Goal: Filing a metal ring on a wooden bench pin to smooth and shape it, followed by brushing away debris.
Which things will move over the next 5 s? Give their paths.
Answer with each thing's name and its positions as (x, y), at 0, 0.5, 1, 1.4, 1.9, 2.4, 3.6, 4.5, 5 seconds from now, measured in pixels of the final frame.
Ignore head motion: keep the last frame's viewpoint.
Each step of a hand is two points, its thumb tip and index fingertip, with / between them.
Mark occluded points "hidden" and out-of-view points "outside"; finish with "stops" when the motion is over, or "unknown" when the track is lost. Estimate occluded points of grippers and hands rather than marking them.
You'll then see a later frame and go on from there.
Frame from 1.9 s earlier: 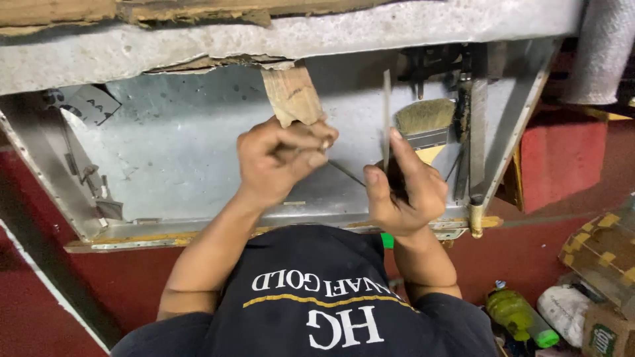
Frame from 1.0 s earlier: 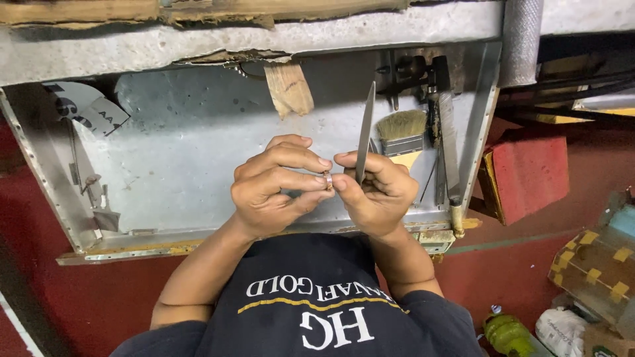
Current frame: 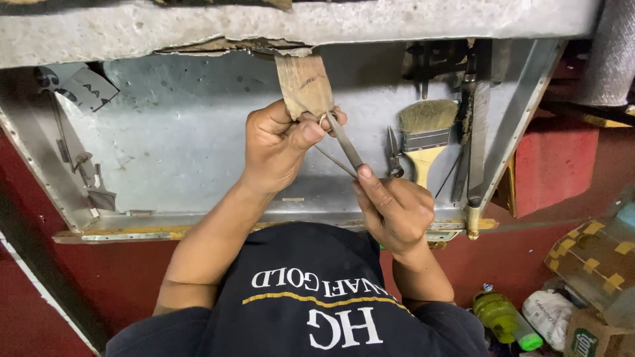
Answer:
small gold ring: (326, 123) (327, 122) (330, 121) (332, 120) (328, 121) (326, 121) (325, 120) (339, 172) (334, 140)
wide tapered half-round file: (347, 149) (333, 120) (334, 144) (319, 120) (347, 146) (346, 133) (339, 132) (397, 146) (368, 145)
left hand: (325, 125)/(323, 125) (324, 123)/(326, 124) (319, 125)/(326, 124) (323, 126)/(330, 125) (326, 124)/(325, 126) (322, 122)/(327, 125) (322, 123)/(326, 124) (344, 180)/(340, 176) (332, 150)/(332, 142)
right hand: (364, 181)/(360, 170) (370, 160)/(351, 153) (362, 185)/(349, 168) (355, 162)/(343, 146) (370, 177)/(359, 169) (365, 169)/(359, 158) (364, 168)/(355, 158) (374, 168)/(366, 146) (371, 166)/(364, 142)

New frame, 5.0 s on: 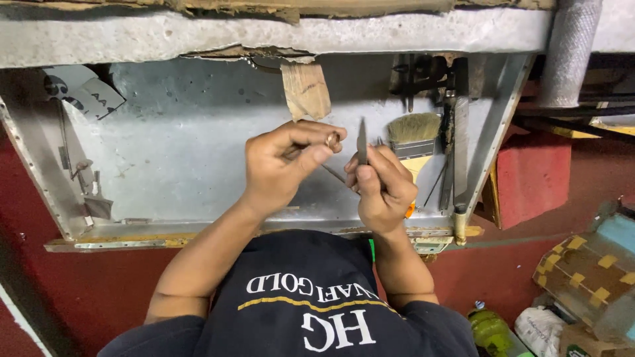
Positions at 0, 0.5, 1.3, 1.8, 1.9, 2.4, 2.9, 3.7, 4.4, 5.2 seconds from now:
small gold ring: (332, 140) (327, 129) (330, 125) (341, 157) (339, 154) (327, 125) stops
wide tapered half-round file: (362, 147) (329, 151) (334, 139) (374, 154) (372, 151) (346, 130) (346, 142) (345, 147) (341, 138) (347, 150)
left hand: (330, 148)/(331, 141) (316, 134)/(325, 132) (320, 132)/(328, 123) (340, 166)/(332, 147) (335, 161)/(334, 147) (323, 131)/(320, 130) (329, 133)/(315, 126) (325, 128)/(322, 133) (327, 125)/(331, 118) (322, 127)/(325, 125)
right hand: (365, 165)/(359, 144) (360, 174)/(350, 162) (371, 162)/(356, 148) (350, 160)/(348, 152) (347, 157)/(346, 147) (360, 181)/(357, 160) (357, 179)/(359, 164) (358, 190)/(359, 174) (353, 181)/(353, 166) (360, 187)/(359, 174)

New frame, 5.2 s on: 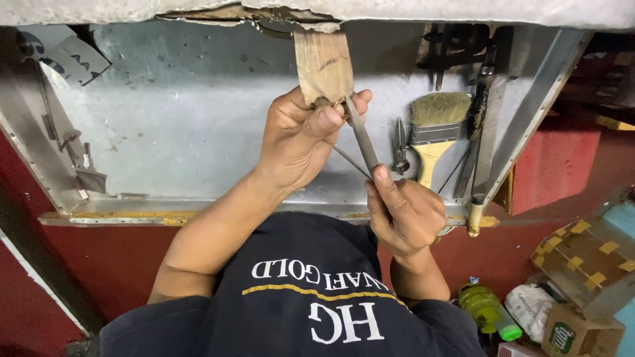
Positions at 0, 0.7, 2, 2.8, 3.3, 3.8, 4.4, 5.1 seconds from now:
wide tapered half-round file: (363, 139) (367, 113) (359, 99) (357, 121) (358, 124) (364, 110) (361, 131) (407, 97)
right hand: (376, 181)/(376, 168) (375, 166)/(379, 150) (371, 159)/(374, 142) (372, 171)/(374, 156) (375, 174)/(376, 159) (376, 168)/(379, 152) (375, 176)/(377, 162) (398, 154)/(413, 136)

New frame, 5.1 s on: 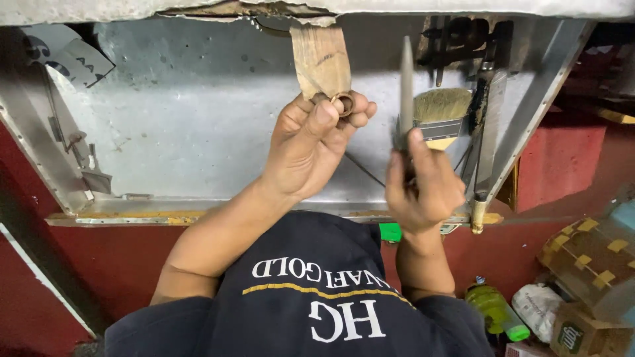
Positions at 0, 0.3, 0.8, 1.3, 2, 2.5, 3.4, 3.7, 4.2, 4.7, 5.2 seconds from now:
thin needle file: (360, 167) (360, 167) (354, 147) (347, 127) (329, 103) (343, 118) (332, 106) (338, 116) (362, 109) (358, 127) (354, 121)
right hand: (398, 151)/(412, 133) (410, 139)/(412, 136) (381, 164)/(384, 162) (372, 164)/(363, 151) (368, 145)/(353, 129) (377, 156)/(363, 143) (369, 151)/(357, 137) (371, 158)/(362, 143) (395, 150)/(376, 142) (394, 162)/(371, 157) (393, 164)/(365, 154)

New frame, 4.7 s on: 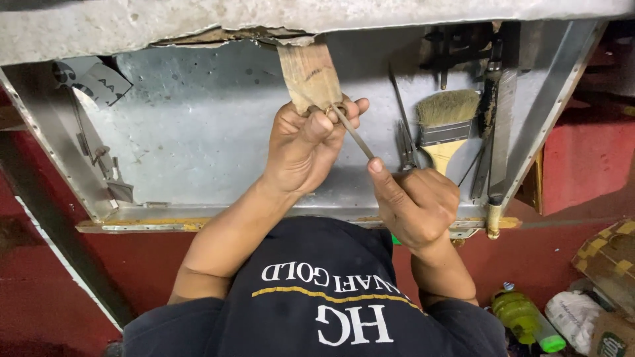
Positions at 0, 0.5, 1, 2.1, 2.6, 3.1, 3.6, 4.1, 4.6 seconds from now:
thin needle file: (354, 135) (347, 130) (341, 119) (336, 121) (337, 117) (334, 111) (333, 93) (335, 114) (333, 108)
left hand: (328, 116)/(334, 117) (329, 113)/(335, 115) (328, 116)/(336, 115) (330, 115)/(336, 114) (327, 119)/(335, 104) (327, 119)/(335, 110) (326, 116)/(336, 110) (326, 115)/(333, 98) (327, 115)/(334, 103)
right hand: (391, 168)/(367, 164) (390, 170)/(361, 161) (378, 161)/(361, 155) (373, 160)/(358, 155) (370, 156)/(364, 153) (374, 150)/(362, 148) (378, 138)/(362, 134) (361, 157)/(362, 153) (371, 146)/(359, 143)

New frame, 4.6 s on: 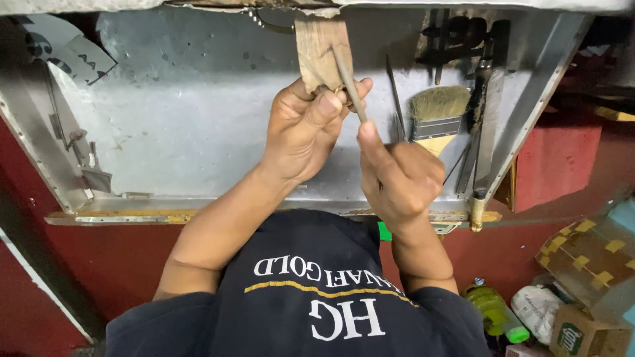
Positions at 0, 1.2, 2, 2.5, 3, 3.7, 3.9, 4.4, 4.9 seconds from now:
small gold ring: (343, 95) (318, 178) (322, 178) (312, 169) (311, 145) (286, 123) (292, 137) (325, 121) (333, 173)
wide tapered half-round file: (396, 99) (396, 99) (396, 99) (396, 99) (405, 110) (405, 109) (401, 101) (438, 137) (363, 139)
thin needle file: (350, 88) (347, 136) (349, 146) (351, 153) (351, 162) stops
left hand: (337, 98)/(346, 85) (330, 198)/(284, 146) (330, 198)/(309, 175) (306, 166)/(306, 157) (311, 141)/(309, 126) (291, 139)/(283, 104) (301, 152)/(290, 116) (317, 129)/(328, 125) (329, 181)/(328, 182)
right hand: (375, 134)/(367, 128) (359, 152)/(361, 139) outside (364, 166)/(365, 158) (409, 154)/(419, 148) (416, 154)/(418, 148) (413, 151)/(417, 142) (418, 180)/(419, 173) (341, 196)/(361, 164)

